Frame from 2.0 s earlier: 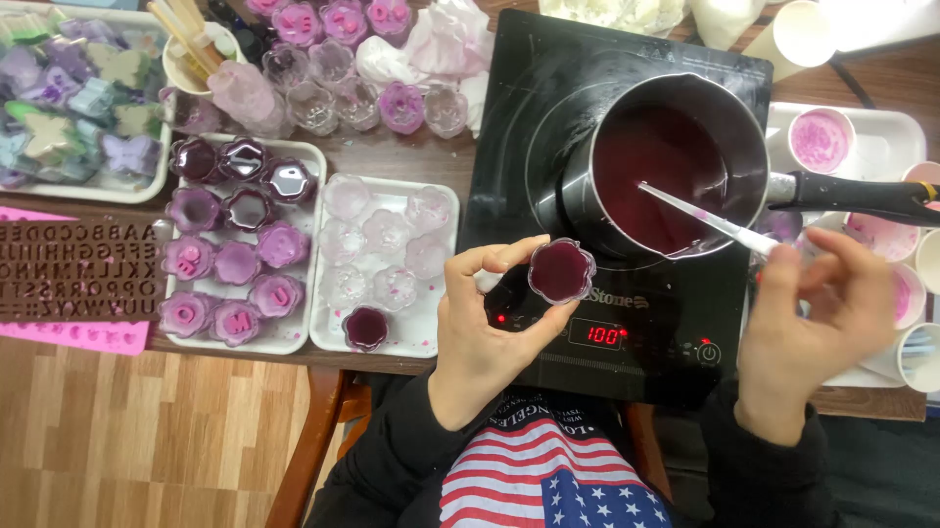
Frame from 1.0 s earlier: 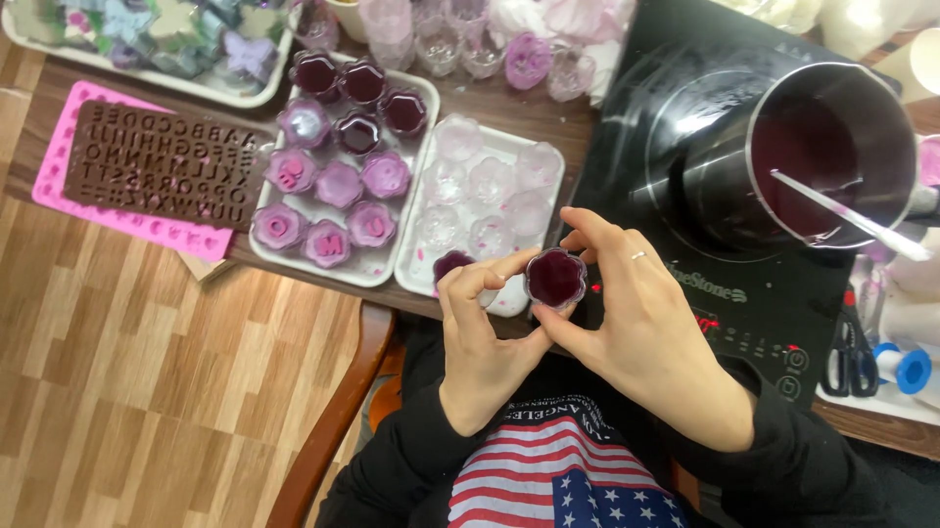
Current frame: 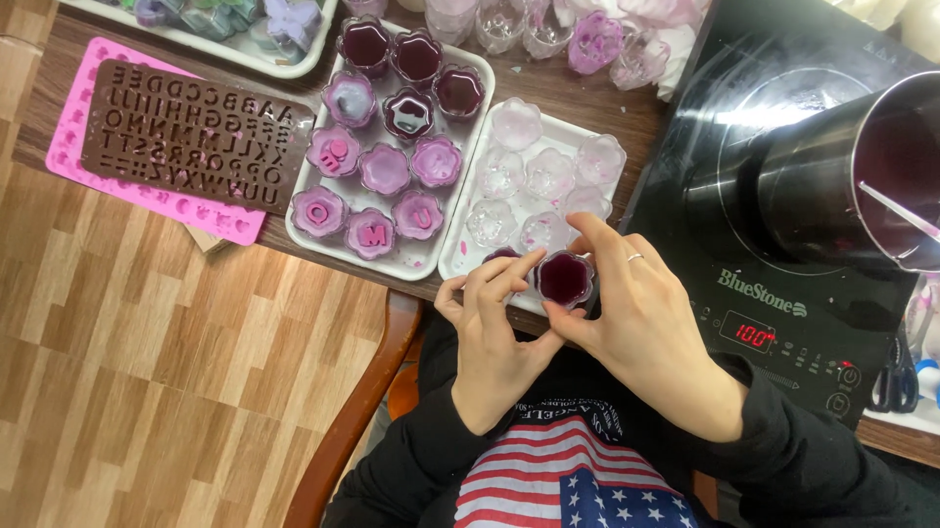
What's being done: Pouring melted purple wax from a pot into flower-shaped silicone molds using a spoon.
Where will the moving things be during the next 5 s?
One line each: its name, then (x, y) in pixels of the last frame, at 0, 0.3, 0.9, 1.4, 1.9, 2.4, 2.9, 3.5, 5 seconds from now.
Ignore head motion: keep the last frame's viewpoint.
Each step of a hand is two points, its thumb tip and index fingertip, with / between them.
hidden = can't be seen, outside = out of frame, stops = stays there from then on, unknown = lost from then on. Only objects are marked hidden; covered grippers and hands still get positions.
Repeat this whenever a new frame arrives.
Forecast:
flower-shaped mold with dark purple wax: (502, 261) (502, 261) (509, 281) (507, 281) (504, 280) (503, 278) hidden hidden (507, 276)
clear flower-shaped mold: (586, 205) (586, 205) (586, 205) (586, 205) (586, 205) (586, 205) (586, 205) (596, 200) outside
left hand: (565, 316)/(533, 259) (561, 317)/(522, 259) (529, 306)/(500, 274) (527, 302)/(494, 273) (524, 298)/(484, 266) (523, 297)/(487, 265) (562, 281)/(555, 245) (576, 267)/(575, 219) (690, 310)/(690, 234)
right hand: (551, 307)/(577, 215) (557, 308)/(581, 221) (546, 311)/(570, 237) (543, 307)/(569, 244) (538, 304)/(568, 244) (537, 306)/(567, 252) (598, 263)/(611, 207) (577, 257)/(583, 194) (687, 297)/(747, 226)

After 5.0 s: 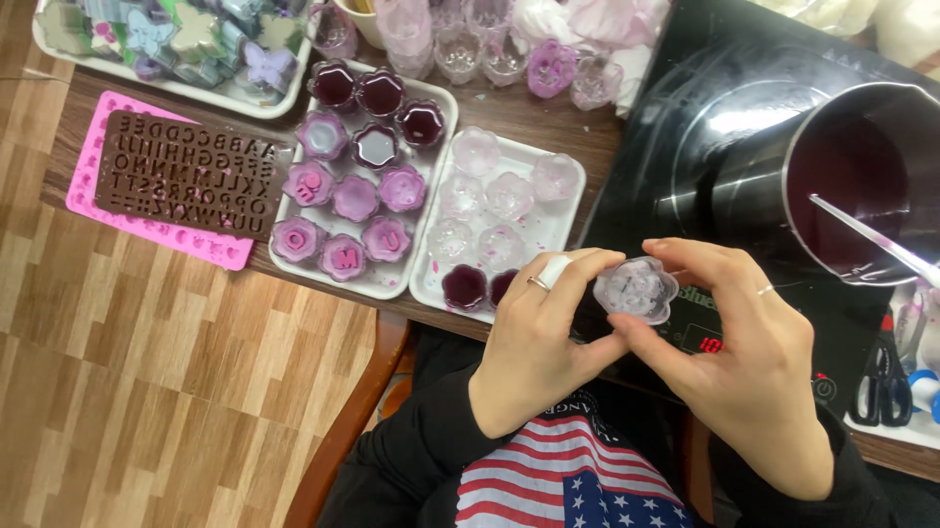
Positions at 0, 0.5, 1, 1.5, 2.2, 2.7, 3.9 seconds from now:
clear flower-shaped mold: (634, 290) (674, 294) (716, 298) (728, 286) (735, 271) (729, 267) (726, 272)
long metal spoon: (878, 239) (834, 246) (803, 257) (821, 231) (834, 244) (811, 241) (818, 343)
left hand: (627, 324)/(615, 254) (673, 330)/(658, 251) (710, 333)/(696, 268) (715, 322)/(699, 252) (715, 306)/(708, 232) (711, 301)/(701, 235) (705, 308)/(681, 225)
right hand: (617, 313)/(663, 246) (888, 343)/(921, 324) (869, 294)/(906, 286) (848, 267)/(873, 241) (924, 263)/(903, 258) (933, 275)/(911, 270) outside/(934, 384)

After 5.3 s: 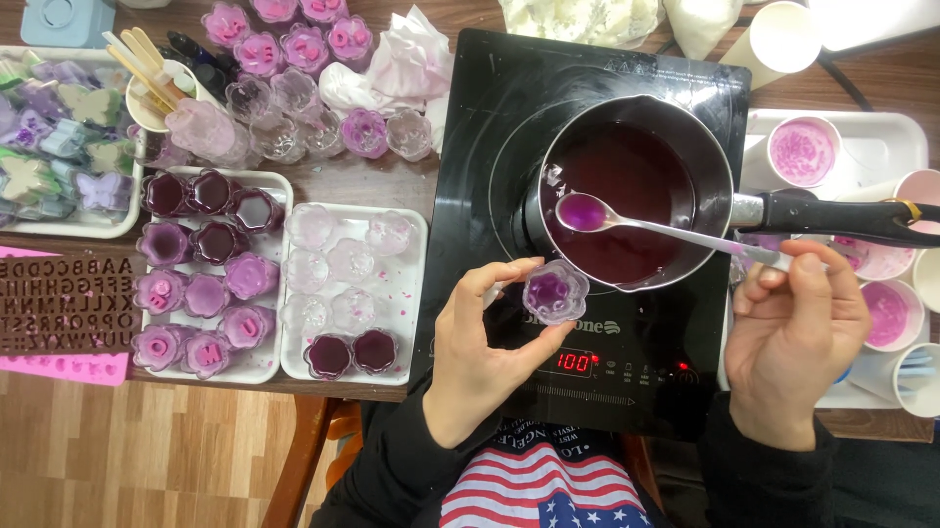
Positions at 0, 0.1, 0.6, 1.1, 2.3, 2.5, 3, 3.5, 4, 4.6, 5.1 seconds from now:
long metal spoon: (681, 235) (687, 238) (681, 303) (704, 300) (672, 235) (689, 246) (678, 304) (684, 319) (687, 242) (668, 233) (693, 259)
right hand: (805, 261)/(784, 266) (821, 269)/(799, 274) (814, 314)/(792, 310) (858, 320)/(828, 322) (793, 264)/(775, 268) (833, 270)/(808, 280) (804, 320)/(783, 323) (822, 343)/(805, 334) (787, 265)/(766, 262) (783, 255)/(760, 255) (838, 281)/(811, 283)

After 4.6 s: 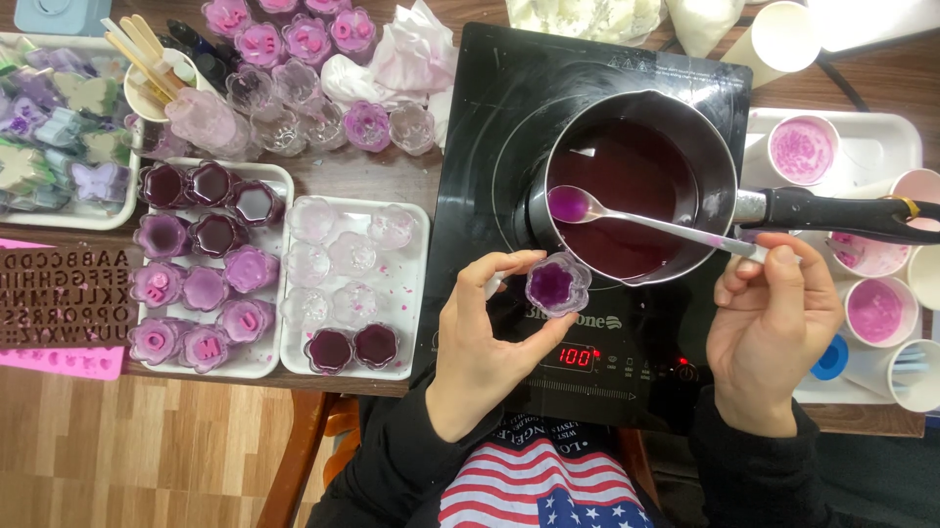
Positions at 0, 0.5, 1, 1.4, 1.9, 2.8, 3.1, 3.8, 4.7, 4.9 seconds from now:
long metal spoon: (668, 227) (694, 253) (690, 302) (697, 317) (703, 235) (673, 224) (691, 241) (693, 312) (690, 230) (669, 231)
right hand: (784, 250)/(762, 249) (839, 275)/(813, 278) (823, 320)/(798, 316) (850, 352)/(836, 340) (826, 264)/(799, 263) (797, 249)/(773, 251) (839, 267)/(813, 270) (836, 341)/(812, 341) (766, 248)/(750, 240) (750, 237)/(734, 235)

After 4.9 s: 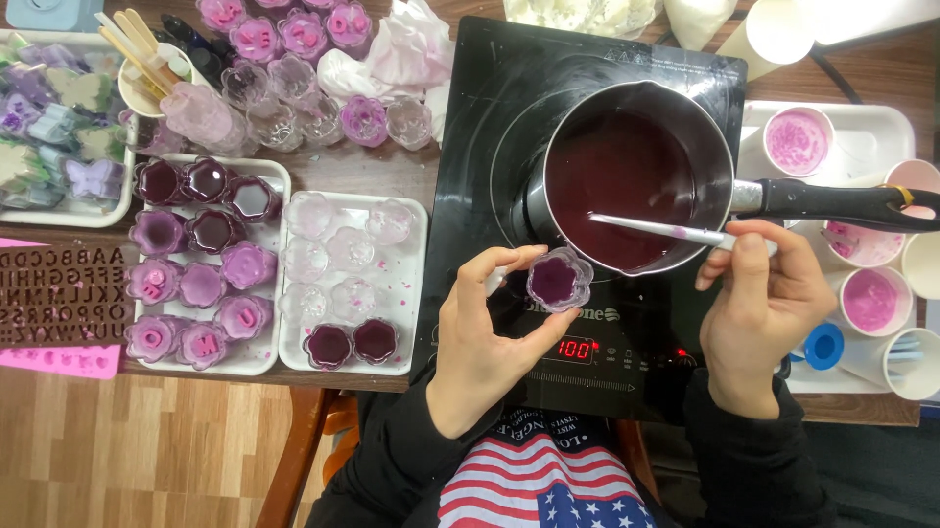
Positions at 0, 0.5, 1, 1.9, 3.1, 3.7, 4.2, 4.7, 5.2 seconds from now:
long metal spoon: (668, 230) (665, 211) (696, 239) (698, 315) (659, 215) (693, 231) (682, 288) (702, 312) (712, 212)
right hand: (748, 235)/(733, 234) (790, 234)/(765, 234) (836, 268)/(812, 276) (854, 350)/(832, 334) (771, 233)/(750, 233) (841, 262)/(817, 269) (829, 302)/(802, 302) (866, 342)/(838, 335) (838, 249)/(816, 243)

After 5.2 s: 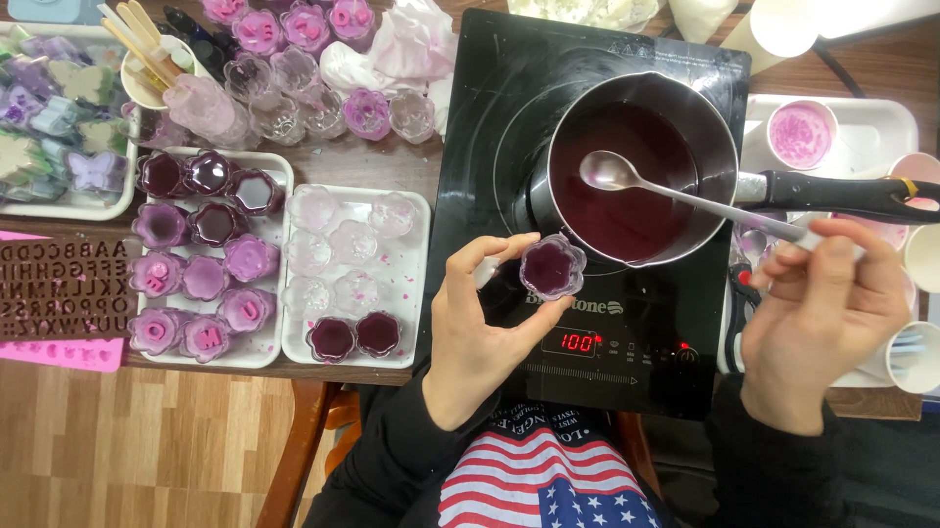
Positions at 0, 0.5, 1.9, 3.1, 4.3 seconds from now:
long metal spoon: (711, 207) (671, 227) (674, 273) (681, 222) (678, 263)
right hand: (837, 242)/(816, 236) (750, 227)/(732, 227) (820, 285)/(794, 288) (776, 240)/(757, 239) (823, 278)/(801, 278)

